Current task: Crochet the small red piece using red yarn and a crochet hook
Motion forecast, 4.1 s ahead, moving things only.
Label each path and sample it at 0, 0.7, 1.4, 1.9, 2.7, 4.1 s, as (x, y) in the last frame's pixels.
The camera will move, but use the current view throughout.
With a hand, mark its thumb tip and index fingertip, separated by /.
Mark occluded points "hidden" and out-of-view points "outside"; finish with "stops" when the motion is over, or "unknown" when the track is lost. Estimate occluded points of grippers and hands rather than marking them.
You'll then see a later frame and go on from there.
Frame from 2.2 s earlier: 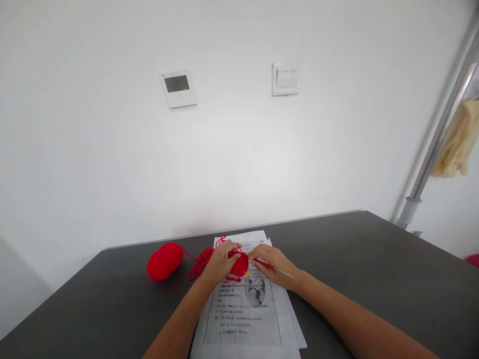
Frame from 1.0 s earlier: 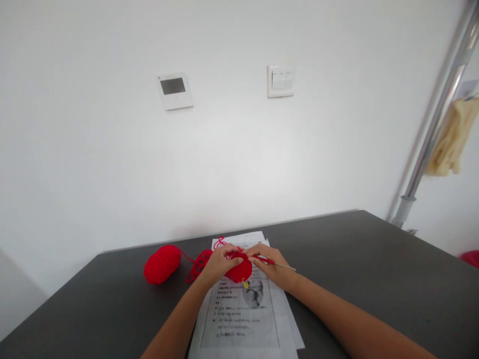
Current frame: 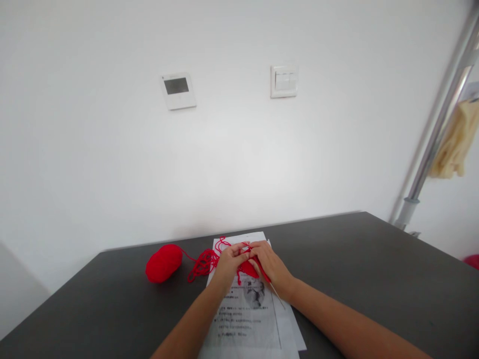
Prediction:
small red crocheted piece: (249, 267) (237, 273) (223, 270) (222, 272) (224, 272) (238, 272)
red-handled crochet hook: (263, 273) (269, 269) (268, 258) (268, 257) (268, 255) (268, 263)
left hand: (253, 254)/(253, 244) (247, 262)/(249, 247) (234, 261)/(240, 251) (231, 264)/(237, 255) (234, 266)/(238, 257) (247, 265)/(250, 252)

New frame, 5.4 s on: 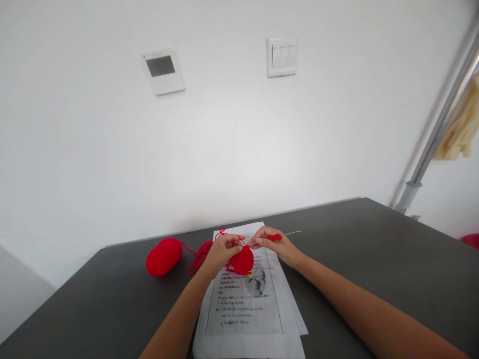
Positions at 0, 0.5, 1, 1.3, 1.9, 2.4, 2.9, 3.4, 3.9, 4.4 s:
small red crocheted piece: (242, 260) (241, 260) (245, 262) (247, 259) (248, 258) (242, 256) (239, 260) (239, 264) (240, 264) (254, 254)
red-handled crochet hook: (274, 237) (272, 244) (268, 260) (270, 261) (266, 264) (268, 258) (268, 249) (270, 241) (269, 251) (276, 231)
left hand: (246, 248)/(246, 239) (243, 247)/(246, 240) (241, 249)/(250, 240) (247, 245)/(246, 233) (248, 244)/(247, 234) (241, 244)/(242, 235) (240, 248)/(244, 243) (243, 254)/(242, 253) (244, 253)/(245, 252) (196, 241)/(204, 233)
right hand: (257, 239)/(256, 242) (254, 244)/(252, 248) (253, 254)/(249, 257) (253, 254)/(247, 252) (251, 253)/(248, 253) (253, 253)/(248, 253) (253, 249)/(250, 252) (252, 246)/(251, 248) (251, 252)/(247, 253) (261, 233)/(263, 238)

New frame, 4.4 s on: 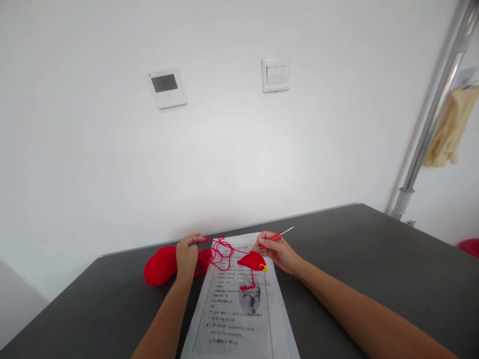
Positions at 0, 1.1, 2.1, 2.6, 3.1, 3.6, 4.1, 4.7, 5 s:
small red crocheted piece: (252, 261) (244, 265) (245, 268) (247, 264) (238, 272) (231, 271) (224, 271) (219, 276) (220, 277)
red-handled crochet hook: (274, 237) (270, 246) (267, 256) (263, 269) (266, 266) (264, 272) (264, 253) stops
left hand: (195, 249)/(203, 241) (234, 241)/(236, 241) (251, 260)/(249, 242) (248, 250)/(244, 238) (245, 262)/(251, 250) (241, 260)/(245, 246) (234, 262)/(238, 249) (229, 267)/(235, 257) (230, 269)/(235, 259)
right hand: (260, 240)/(261, 245) (252, 247)/(251, 252) (249, 255)/(249, 258) (251, 258)/(245, 257) (250, 263)/(245, 260) (249, 269)/(240, 264) (248, 253)/(243, 255) (246, 261)/(241, 262) (247, 260)/(242, 261)

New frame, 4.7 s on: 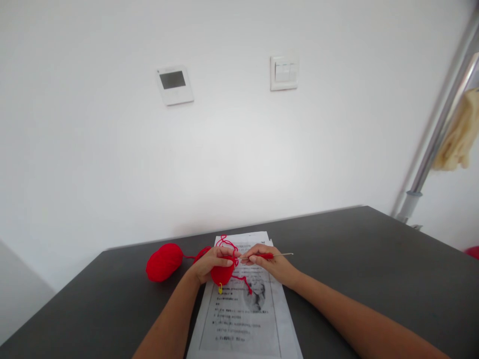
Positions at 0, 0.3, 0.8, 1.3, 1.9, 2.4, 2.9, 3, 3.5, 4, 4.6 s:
small red crocheted piece: (222, 272) (223, 273) (221, 273) (222, 276) (226, 274) (231, 269) (233, 272) (235, 272) (246, 267) stops
red-handled crochet hook: (265, 256) (265, 255) (265, 257) (265, 255) (268, 250) (270, 249) (271, 260) (270, 267) (272, 253) (274, 244) (275, 242)
left hand: (232, 265)/(238, 255) (233, 266)/(238, 257) (232, 265)/(238, 258) (233, 269)/(237, 263) (236, 266)/(236, 260) (240, 257)/(239, 255) (243, 260)/(242, 255) (244, 262)/(244, 255) (250, 261)/(253, 258) (249, 251)/(252, 247) (248, 252)/(249, 242)
right hand: (250, 259)/(245, 259) (251, 258)/(246, 259) (251, 261)/(246, 260) (252, 259)/(249, 261) (255, 251)/(251, 255) (255, 249)/(250, 251) (252, 261)/(250, 259) (252, 264)/(247, 264) (254, 253)/(251, 254) (256, 246)/(255, 248) (259, 243)/(256, 245)

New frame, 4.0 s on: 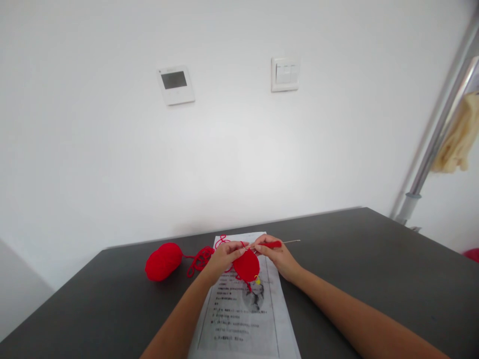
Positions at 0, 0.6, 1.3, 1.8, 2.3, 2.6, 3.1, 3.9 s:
red-handled crochet hook: (273, 244) (274, 243) (274, 244) (273, 251) (269, 263) (270, 270) (272, 271) (270, 258)
left hand: (249, 252)/(252, 247) (247, 252)/(248, 243) (247, 260)/(250, 249) (246, 259)/(249, 248) (246, 259)/(251, 247) (249, 255)/(249, 241) (251, 249)/(248, 241) (243, 252)/(244, 240)
right hand: (256, 246)/(255, 248) (258, 243)/(256, 245) (258, 248)/(256, 253) (255, 254)/(255, 259) (254, 262)/(251, 268) (254, 264)/(249, 263) (255, 260)/(248, 260) (254, 256)/(249, 255)

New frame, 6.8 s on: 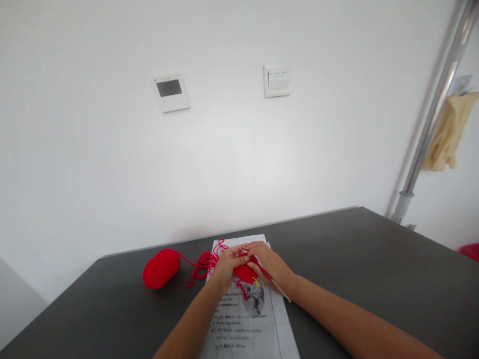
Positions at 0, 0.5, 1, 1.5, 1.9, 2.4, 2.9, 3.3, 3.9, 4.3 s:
small red crocheted piece: (245, 271) (239, 278) (229, 273) (225, 276) (222, 277) (221, 280) (222, 279) (222, 278) (224, 279) (233, 275)
red-handled crochet hook: (266, 274) (267, 269) (268, 263) (266, 255) (266, 258) (266, 256) (266, 256) (266, 255) (266, 252) (269, 269)
left hand: (253, 258)/(255, 245) (249, 268)/(254, 254) (238, 264)/(242, 247) (236, 269)/(242, 255) (233, 271)/(240, 258) (231, 272)/(237, 263) (232, 269)/(233, 265) (233, 269)/(233, 267) (235, 269)/(234, 264) (243, 266)/(241, 258)

